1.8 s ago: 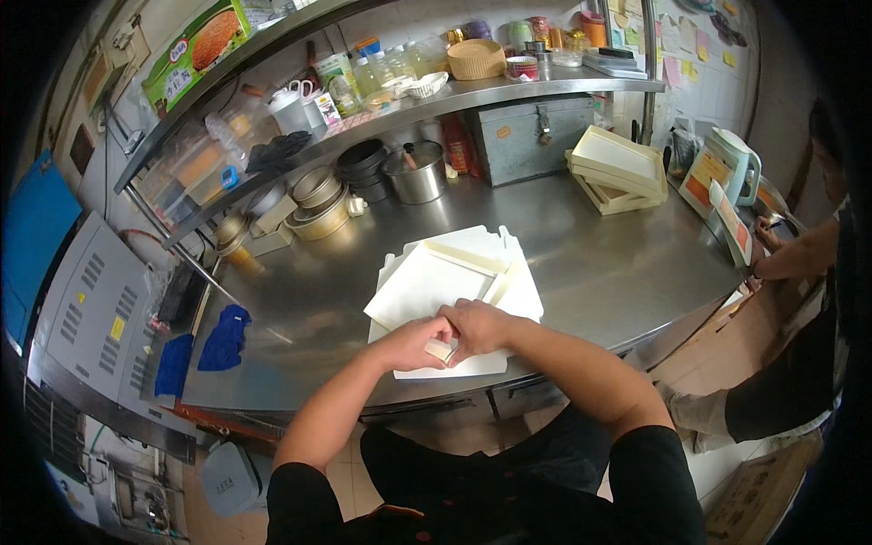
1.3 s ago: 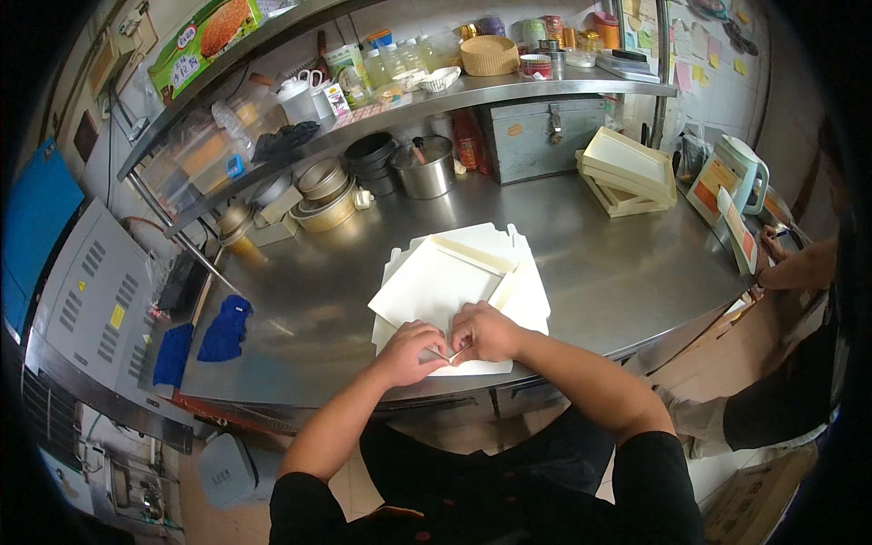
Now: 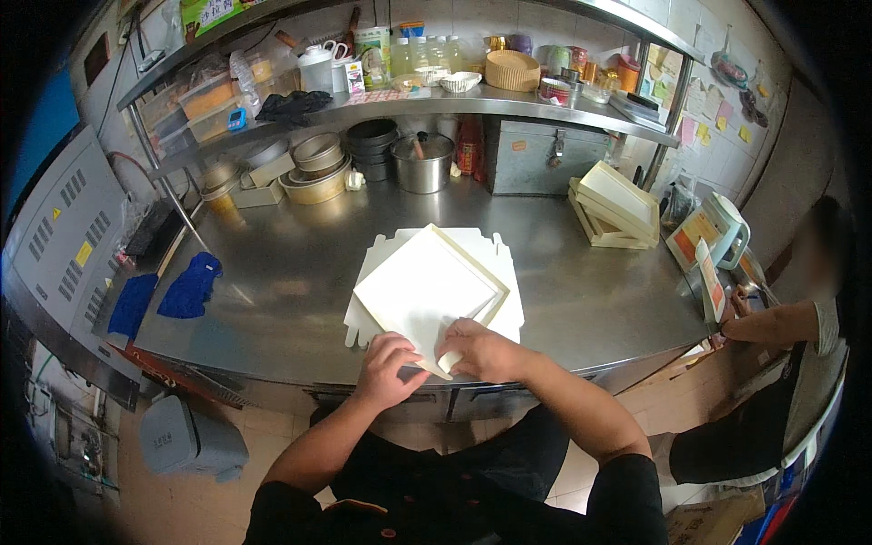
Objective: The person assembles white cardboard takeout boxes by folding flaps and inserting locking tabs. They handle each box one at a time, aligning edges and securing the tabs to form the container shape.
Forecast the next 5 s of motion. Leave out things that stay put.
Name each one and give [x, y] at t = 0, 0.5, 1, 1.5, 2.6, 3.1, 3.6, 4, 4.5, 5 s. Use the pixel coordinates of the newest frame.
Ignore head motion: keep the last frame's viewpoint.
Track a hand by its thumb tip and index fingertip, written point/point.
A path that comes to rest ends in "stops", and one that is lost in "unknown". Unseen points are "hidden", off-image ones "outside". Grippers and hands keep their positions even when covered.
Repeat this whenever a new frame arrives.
white cardboard takeout box: [431, 293] [438, 295] [443, 293] [446, 293] [427, 288] [430, 291] [518, 256] [632, 200] stops
left hand: [426, 371]/[419, 357] [418, 365]/[412, 355] [417, 358]/[420, 341] [409, 349]/[413, 333] [421, 364]/[422, 349] [426, 374]/[425, 363] [490, 371]/[502, 347] [390, 364]/[390, 314] [394, 335]/[369, 301] [388, 333]/[366, 303]
right hand: [456, 373]/[438, 349] [439, 364]/[435, 342] [438, 364]/[434, 340] [434, 373]/[427, 349] [437, 369]/[437, 354] [437, 368]/[433, 338] [553, 311]/[542, 306] [661, 214]/[650, 223] [507, 313]/[522, 289] [499, 322]/[518, 296]

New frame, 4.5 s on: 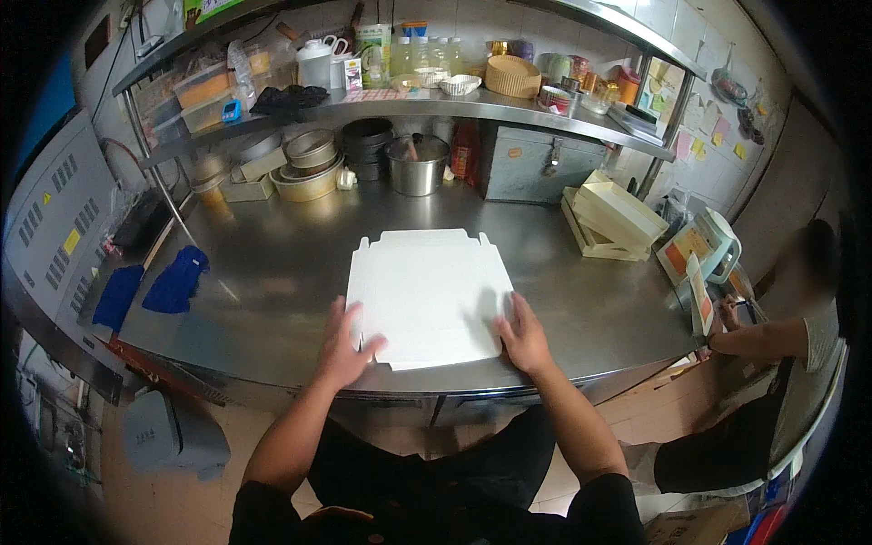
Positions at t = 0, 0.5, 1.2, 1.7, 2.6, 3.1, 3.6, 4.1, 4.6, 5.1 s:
white cardboard takeout box: [429, 297] [427, 299] [446, 296] [453, 294] [422, 285] [414, 287] [408, 305] [415, 307] [419, 305] [422, 297]
left hand: [381, 339]/[356, 303] [374, 336]/[353, 305] [393, 367]/[395, 355] [391, 336]/[401, 332] [426, 287]/[425, 268] [429, 336]/[428, 309] [354, 296]/[371, 297] [409, 358]/[425, 345] [410, 369]/[416, 357] [419, 351]/[423, 332]
right hand: [495, 321]/[511, 297] [487, 329]/[507, 304] [454, 370]/[463, 349] [455, 334]/[461, 333] [415, 288]/[417, 274] [482, 286]/[475, 277] [521, 314]/[507, 301] [459, 352]/[451, 343] [444, 368]/[445, 353] [443, 350]/[442, 342]

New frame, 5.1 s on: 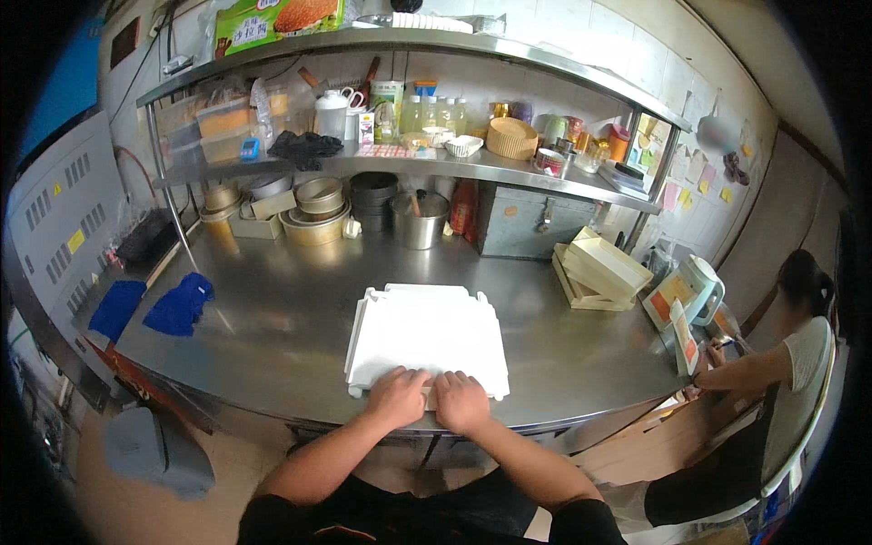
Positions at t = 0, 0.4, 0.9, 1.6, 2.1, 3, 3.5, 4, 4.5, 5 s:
left hand: [416, 394]/[421, 377] [438, 349]/[431, 326] [409, 392]/[427, 378] [403, 406]/[409, 398] [402, 385]/[417, 381] [404, 388]/[405, 381] [421, 351]/[411, 324] [359, 368]/[371, 374] [397, 410]/[405, 402] [398, 409]/[404, 401]
right hand: [439, 394]/[438, 387] [425, 348]/[422, 338] [515, 354]/[506, 336] [460, 400]/[459, 395] [463, 387]/[462, 382] [429, 388]/[428, 380] [434, 343]/[435, 327] [509, 367]/[499, 352] [451, 410]/[451, 406] [444, 416]/[442, 403]

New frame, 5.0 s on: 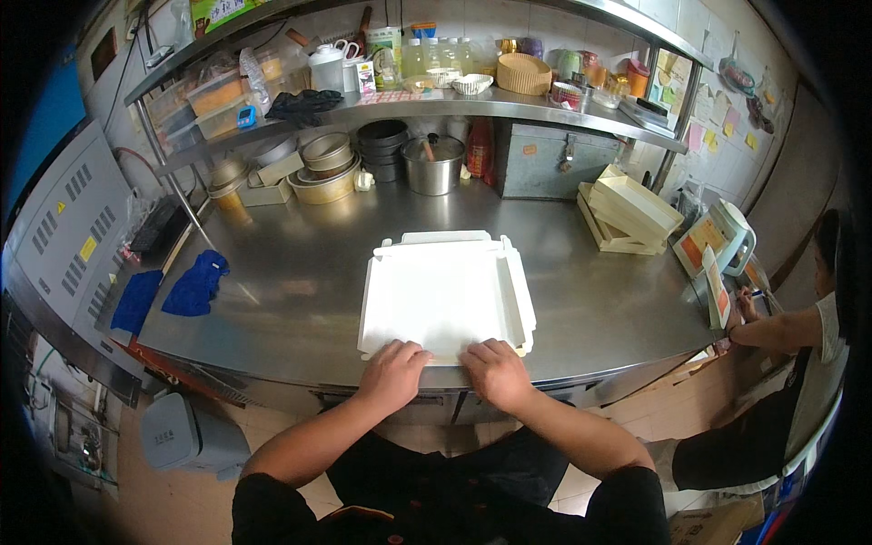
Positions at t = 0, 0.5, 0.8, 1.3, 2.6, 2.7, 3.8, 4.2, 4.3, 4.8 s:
left hand: [420, 366]/[427, 357] [443, 307]/[436, 282] [441, 340]/[433, 301] [415, 351]/[409, 349] [416, 361]/[404, 328] [415, 362]/[410, 331] [426, 375]/[425, 364] [428, 373]/[425, 359] [428, 373]/[426, 362] [418, 359]/[419, 346]
right hand: [469, 371]/[466, 357] [432, 310]/[434, 289] [456, 321]/[449, 309] [432, 349]/[429, 340] [430, 363]/[429, 350] [431, 364]/[429, 348] [435, 382]/[440, 345] [435, 383]/[439, 353] [436, 385]/[441, 360] [483, 335]/[485, 326]

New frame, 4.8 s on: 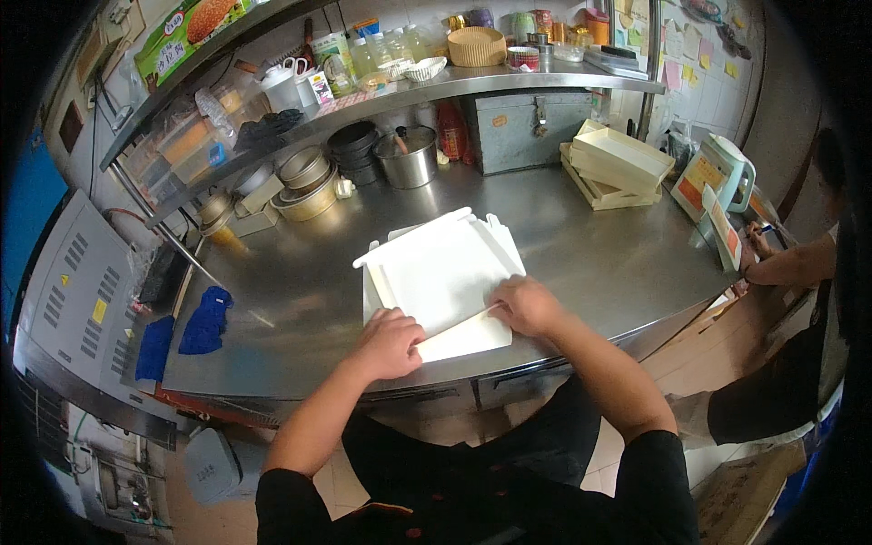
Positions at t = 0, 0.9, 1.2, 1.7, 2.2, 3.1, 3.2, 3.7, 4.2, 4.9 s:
white cardboard takeout box: [441, 278] [438, 295] [442, 295] [447, 287] [447, 284] [441, 287] [442, 288] [449, 290] [453, 305] [433, 296]
left hand: [426, 355]/[425, 341] [445, 365]/[430, 359] [447, 367]/[430, 359] [459, 370]/[443, 357] [434, 363]/[434, 355] [434, 368]/[433, 355] [434, 367]/[433, 357] [437, 369]/[438, 357] [408, 335]/[413, 336] [407, 358]/[406, 346]
right hand: [487, 319]/[488, 310] [488, 364]/[475, 355] [484, 366]/[474, 357] [449, 348]/[443, 340] [461, 357]/[462, 345] [451, 376]/[451, 360] [450, 375]/[451, 358] [473, 348]/[475, 336] [467, 349]/[471, 336] [500, 329]/[502, 319]

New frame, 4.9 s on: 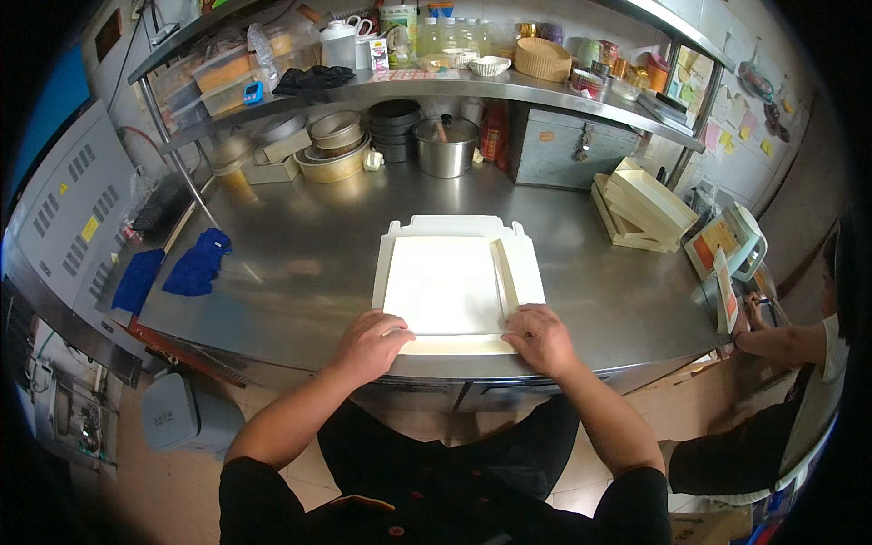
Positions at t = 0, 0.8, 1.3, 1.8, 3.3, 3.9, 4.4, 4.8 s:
left hand: [407, 345]/[409, 333] [411, 342]/[407, 340] [412, 354]/[417, 344] [417, 355]/[420, 342] [421, 369]/[426, 351] [423, 377]/[429, 356] [428, 381]/[420, 367] [427, 376]/[428, 363]
right hand: [507, 337]/[510, 327] [496, 335]/[491, 324] [446, 353]/[434, 342] [437, 356]/[435, 345] [450, 373]/[449, 360] [443, 373]/[447, 355] [443, 375]/[444, 362] [452, 366]/[452, 354]

